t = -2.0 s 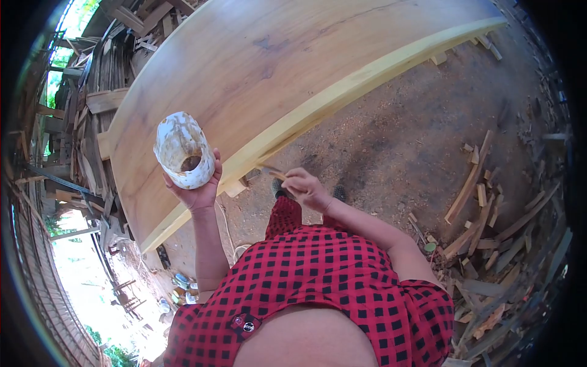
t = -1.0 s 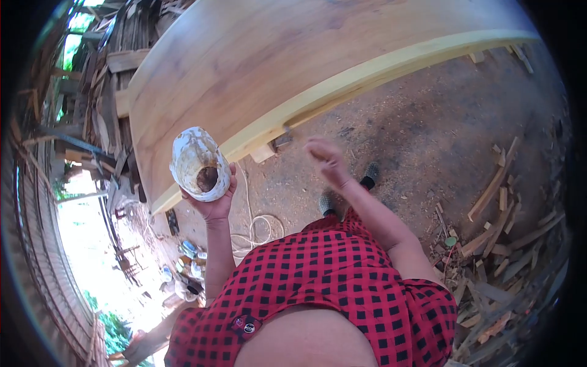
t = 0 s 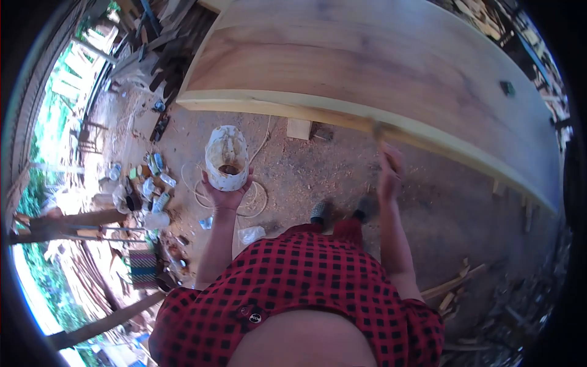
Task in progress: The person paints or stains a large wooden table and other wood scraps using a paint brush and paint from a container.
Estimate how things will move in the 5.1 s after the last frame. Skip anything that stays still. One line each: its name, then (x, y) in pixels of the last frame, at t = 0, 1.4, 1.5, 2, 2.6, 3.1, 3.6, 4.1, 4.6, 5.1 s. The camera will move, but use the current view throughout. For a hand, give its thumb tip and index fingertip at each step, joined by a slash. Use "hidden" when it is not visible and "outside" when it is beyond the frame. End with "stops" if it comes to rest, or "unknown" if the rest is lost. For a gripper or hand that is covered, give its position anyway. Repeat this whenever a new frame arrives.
white stained plastic container: (227, 159) (218, 217) (216, 223) (212, 231) (212, 234) (200, 230) (194, 226) (188, 230) (185, 232) (181, 226)
wooden-handled paint brush: (381, 142) (244, 153) (198, 145) (245, 173) (149, 145) (144, 154) (195, 165) (128, 147) (234, 163) (149, 240)
left hand: (201, 171)/(231, 155) (208, 236)/(218, 216) (208, 241)/(216, 222) (207, 247)/(212, 229) (206, 249)/(212, 232) (193, 245)/(201, 227) (188, 242)/(196, 223) (179, 244)/(190, 223) (176, 246)/(187, 224) (174, 241)/(183, 219)
right hand: (384, 154)/(386, 149) (240, 158)/(252, 145) (199, 154)/(205, 143) (241, 171)/(239, 166) (163, 148)/(160, 148) (146, 157)/(146, 153) (199, 173)/(199, 168) (135, 149)/(131, 149) (231, 161)/(234, 155) (150, 242)/(148, 238)

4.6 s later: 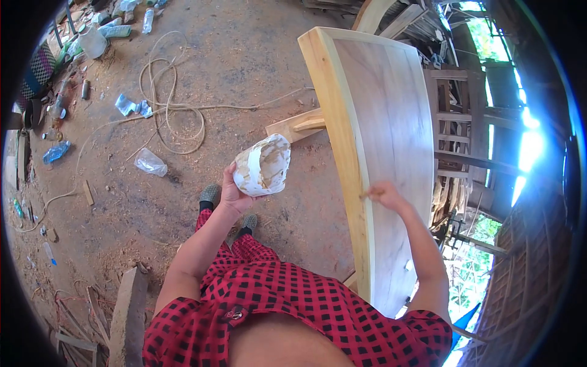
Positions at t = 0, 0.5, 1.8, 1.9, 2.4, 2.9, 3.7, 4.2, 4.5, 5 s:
white stained plastic container: (262, 166) (263, 156) (224, 159) (224, 159) (245, 163) (302, 203) (362, 282) (362, 304) (364, 316) (365, 316)
wooden-handled paint brush: (366, 195) (295, 160) (312, 72) (299, 37) (350, 133) (381, 220) (360, 279) (360, 317) (351, 306) (358, 332)
left hand: (230, 162)/(256, 156) (234, 154)/(260, 148) (193, 161)/(219, 148) (192, 162)/(218, 149) (214, 158)/(237, 156) (286, 196)/(298, 195) (368, 287)/(361, 277) (367, 312)/(361, 299) (365, 326)/(362, 312) (367, 324)/(363, 311)
right hand: (369, 194)/(370, 192) (301, 167)/(299, 158) (309, 78)/(306, 76) (300, 53)/(295, 50) (345, 224)/(343, 222) (369, 234)/(374, 229) (351, 283)/(357, 283) (356, 318)/(357, 317) (344, 308)/(347, 309) (352, 333)/(354, 332)

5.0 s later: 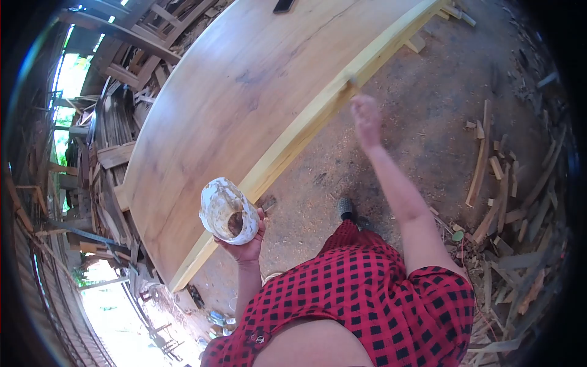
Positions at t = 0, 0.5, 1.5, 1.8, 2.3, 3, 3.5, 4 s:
white stained plastic container: (229, 211) (232, 166) (311, 90) (323, 79) (327, 74) (329, 80) (341, 96) (358, 91)
wooden-handled paint brush: (354, 91) (337, 111) (407, 60) (404, 55) (428, 26) (411, 45) (394, 50) (391, 74)
left hand: (212, 236)/(237, 204) (210, 186)/(240, 161) (296, 105)/(313, 91) (312, 91)/(326, 81) (316, 84)/(331, 75) (316, 90)/(331, 80) (321, 103)/(338, 96) (335, 101)/(353, 90)
right hand: (357, 105)/(355, 102) (351, 119)/(348, 113) (413, 67)/(412, 63) (407, 67)/(407, 64) (429, 34)/(428, 31) (423, 51)/(422, 46) (405, 53)/(402, 48) (389, 75)/(387, 73)

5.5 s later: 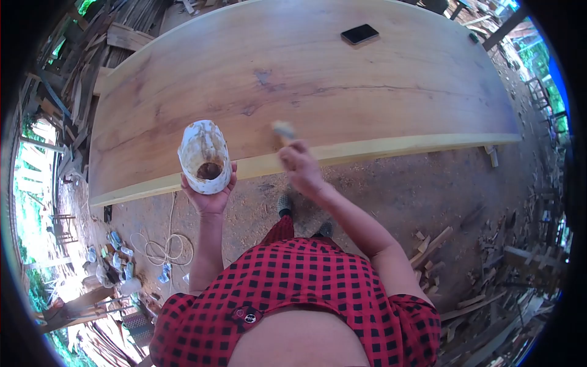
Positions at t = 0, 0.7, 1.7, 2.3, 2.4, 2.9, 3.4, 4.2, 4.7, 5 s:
white stained plastic container: (205, 157) hidden (166, 140) (173, 136) (174, 133) (164, 147) (171, 132) (183, 139) (183, 150) (185, 158)
wooden-handled paint brush: (286, 139) (322, 92) (237, 78) (325, 47) (272, 49) (311, 18) (204, 70) (217, 105) (274, 76) (247, 155)
right hand: (291, 150)/(289, 149) (310, 104)/(311, 100) (243, 85)/(242, 81) (318, 50)/(319, 48) (270, 59)/(270, 57) (303, 19)/(304, 18) (215, 60)/(212, 60) (230, 100)/(226, 100) (274, 83)/(275, 81) (259, 145)/(258, 146)

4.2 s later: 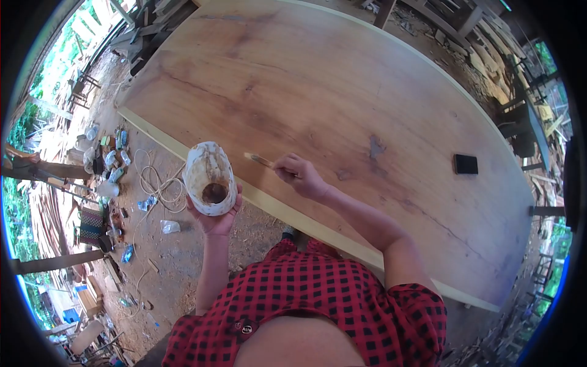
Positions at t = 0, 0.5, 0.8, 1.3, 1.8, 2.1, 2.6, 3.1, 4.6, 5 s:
white stained plastic container: (210, 179) (203, 191) (203, 198) (206, 225) (192, 225) (188, 228) (195, 243) (207, 257) (187, 250) (216, 243)
wooden-handled paint brush: (267, 163) (345, 173) (261, 238) (316, 285) (296, 300) (326, 320) (292, 303) (309, 301) (257, 317) (249, 287)
left hand: (187, 196)/(216, 175) (178, 204)/(209, 184) (178, 205)/(211, 192) (178, 229)/(213, 220) (164, 222)/(203, 221) (158, 222)/(200, 224) (162, 245)/(208, 237) (173, 261)/(218, 249) (157, 239)/(203, 248) (181, 225)/(230, 241)
right hand: (283, 168)/(280, 164) (340, 182)/(341, 179) (278, 240)/(277, 238) (309, 292)/(311, 290) (307, 311)/(308, 307) (314, 318)/(317, 315) (294, 313)/(297, 313) (296, 305)/(298, 304) (246, 312)/(249, 312) (250, 298)/(251, 297)

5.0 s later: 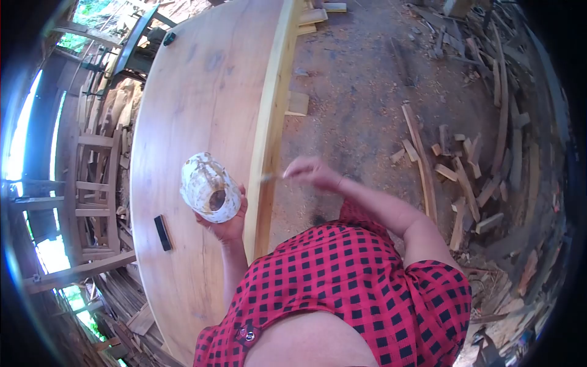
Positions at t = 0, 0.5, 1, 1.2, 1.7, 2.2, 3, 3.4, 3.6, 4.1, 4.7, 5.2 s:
white stained plastic container: (210, 187) (214, 177) (226, 172) (228, 178) (231, 171) (237, 149) (237, 131) (233, 145) (231, 155) (236, 132) (324, 58) (325, 83)
wooden-handled paint brush: (276, 176) (284, 156) (333, 54) (315, 69) (339, 21) (303, 85) (296, 48) (303, 22) (281, 110) (310, 8) (364, 9) (362, 85)
left hand: (194, 214)/(213, 181) (198, 203)/(219, 170) (210, 200)/(226, 165) (217, 205)/(230, 170) (218, 200)/(232, 164) (221, 179)/(235, 148) (218, 160)/(234, 133) (217, 173)/(232, 144) (220, 186)/(231, 153) (248, 194)/(256, 157) (325, 68)/(319, 60) (322, 86)/(319, 80)
right hand: (294, 177)/(289, 174) (303, 165)/(298, 162) (343, 59)/(338, 54) (327, 79)/(323, 76) (340, 18)/(340, 20) (315, 66)/(313, 69) (311, 34)/(309, 36) (314, 28)/(311, 27) (303, 109)/(299, 108) (339, 41)/(339, 44) (372, 13)/(369, 15) (373, 83)/(369, 82)

